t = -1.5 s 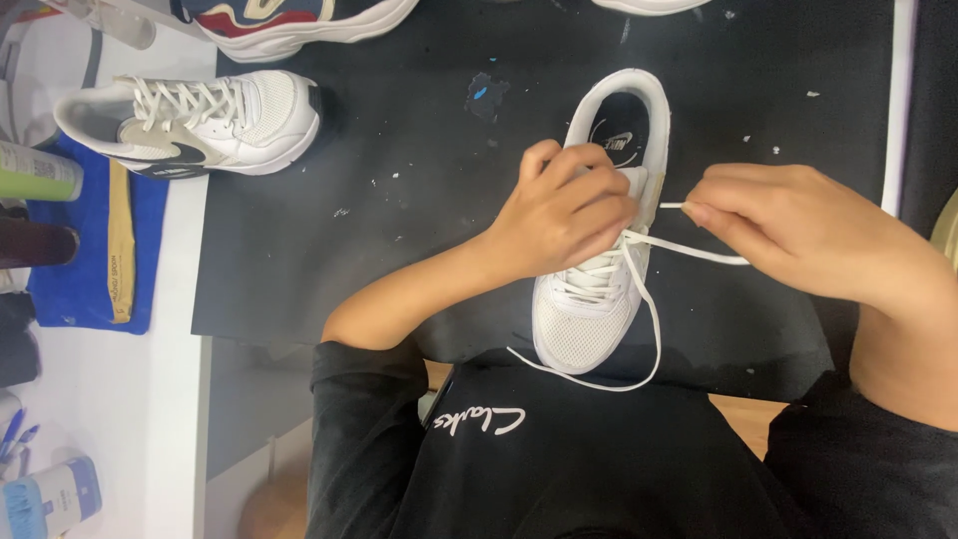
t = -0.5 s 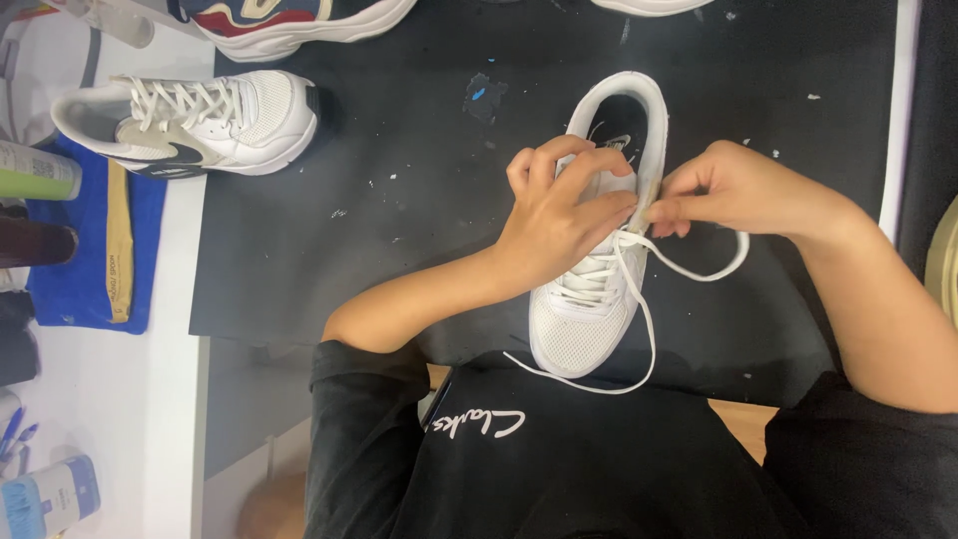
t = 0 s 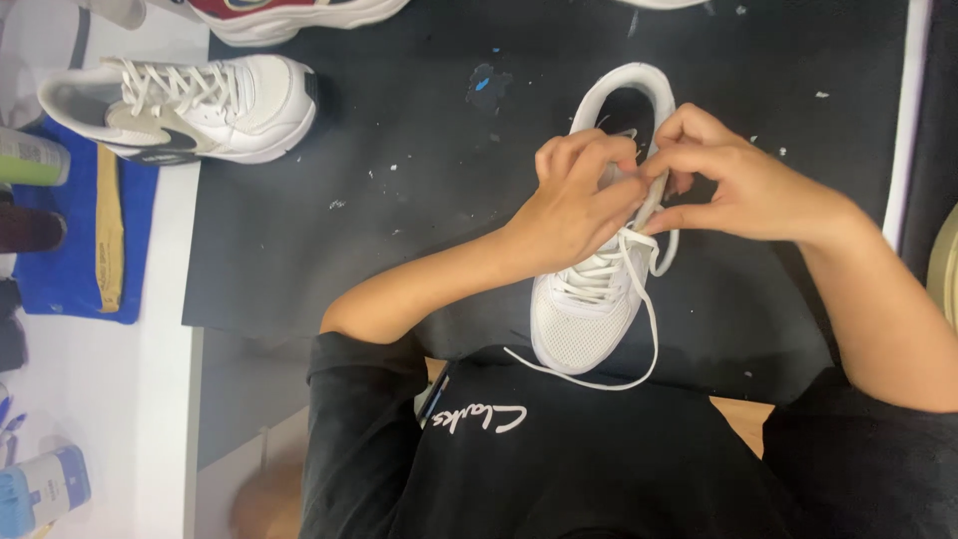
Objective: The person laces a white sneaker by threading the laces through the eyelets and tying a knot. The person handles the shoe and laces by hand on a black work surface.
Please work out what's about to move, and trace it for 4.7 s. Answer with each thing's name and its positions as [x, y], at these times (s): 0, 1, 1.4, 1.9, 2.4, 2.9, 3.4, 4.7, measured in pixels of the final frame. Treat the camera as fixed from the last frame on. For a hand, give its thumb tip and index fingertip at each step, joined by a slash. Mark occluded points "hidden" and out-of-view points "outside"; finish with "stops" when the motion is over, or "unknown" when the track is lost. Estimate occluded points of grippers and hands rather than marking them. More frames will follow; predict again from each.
white Nike sneaker: [600, 235] [622, 231] stops
white shoelace: [623, 247] [623, 251] [650, 226] [614, 224] [614, 229] [611, 246] [599, 235] [600, 241]
left hand: [634, 207]/[640, 194] [479, 277]/[488, 265] [621, 275]/[645, 268] [276, 107]/[340, 104] [517, 164]/[540, 142] [609, 322]/[615, 231] [563, 212]/[548, 205] [565, 192]/[549, 192]
right hand: [654, 229]/[643, 187] [652, 227]/[664, 201] [682, 159]/[651, 187] [708, 143]/[652, 186] [694, 230]/[657, 166] [604, 285]/[592, 255] [603, 248]/[620, 217] [601, 212]/[600, 192]

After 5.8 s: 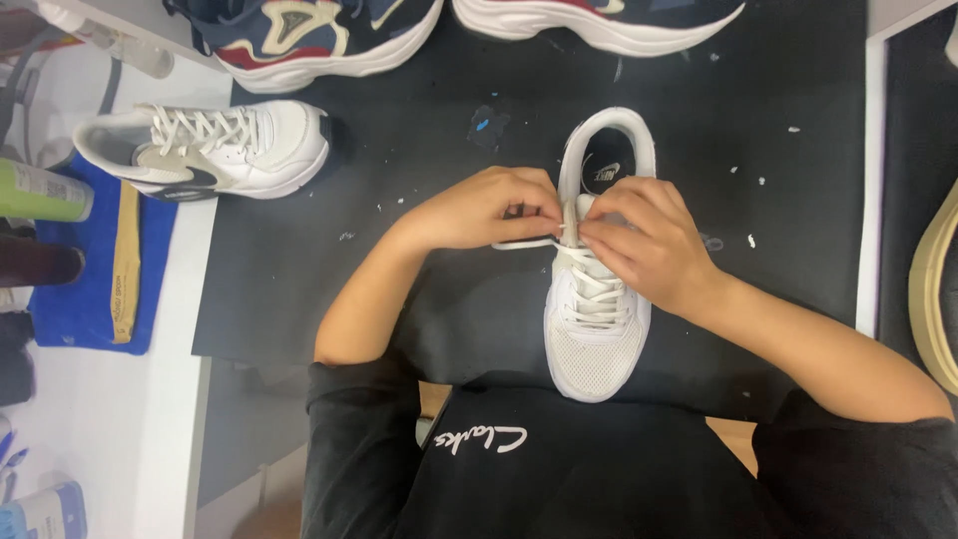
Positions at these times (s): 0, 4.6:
white shoelace: [585, 266] [610, 240]
left hand: [553, 230]/[556, 225] [567, 197]/[570, 190]

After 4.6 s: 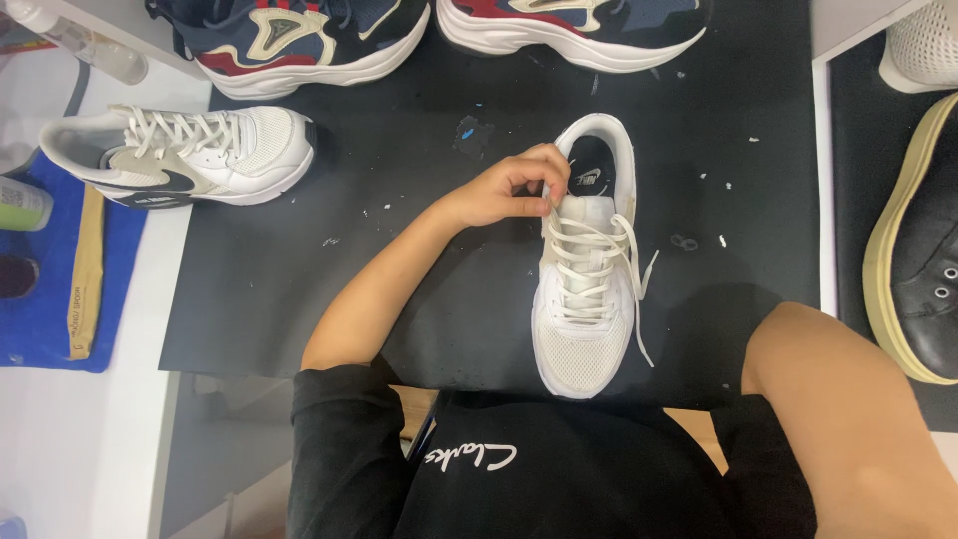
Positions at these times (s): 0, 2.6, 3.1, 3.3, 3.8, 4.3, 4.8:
white shoelace: [591, 255] [580, 251] [576, 237] [579, 233] [580, 218] [581, 225] [575, 233]
left hand: [551, 214]/[553, 208] [542, 254]/[543, 203] [541, 249]/[533, 199] [570, 222]/[574, 179] [560, 177]/[556, 179] [572, 159]/[568, 147] [564, 158]/[570, 143]

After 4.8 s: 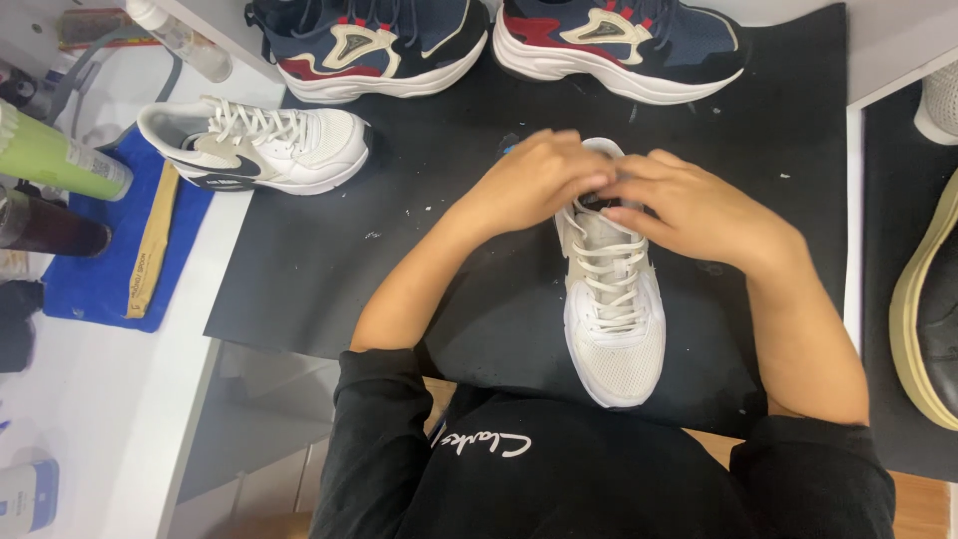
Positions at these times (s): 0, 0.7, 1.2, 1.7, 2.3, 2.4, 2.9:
white Nike sneaker: [608, 273] [608, 273] [611, 273] [603, 274] [339, 239] [296, 245] [239, 251]
white shoelace: [606, 250] [606, 250] [607, 257] [599, 259] [331, 227] [286, 243] [224, 233]
left hand: [602, 179]/[608, 166] [572, 197]/[592, 190] [591, 199]/[592, 197] [549, 259]/[579, 231] [297, 255]/[292, 237] [252, 263]/[241, 245] [205, 276]/[169, 256]
right hand: [611, 222]/[607, 203] [657, 300]/[640, 259] [667, 307]/[652, 249] [682, 307]/[671, 241] [728, 304]/[708, 239] [732, 300]/[713, 237] [737, 302]/[719, 240]

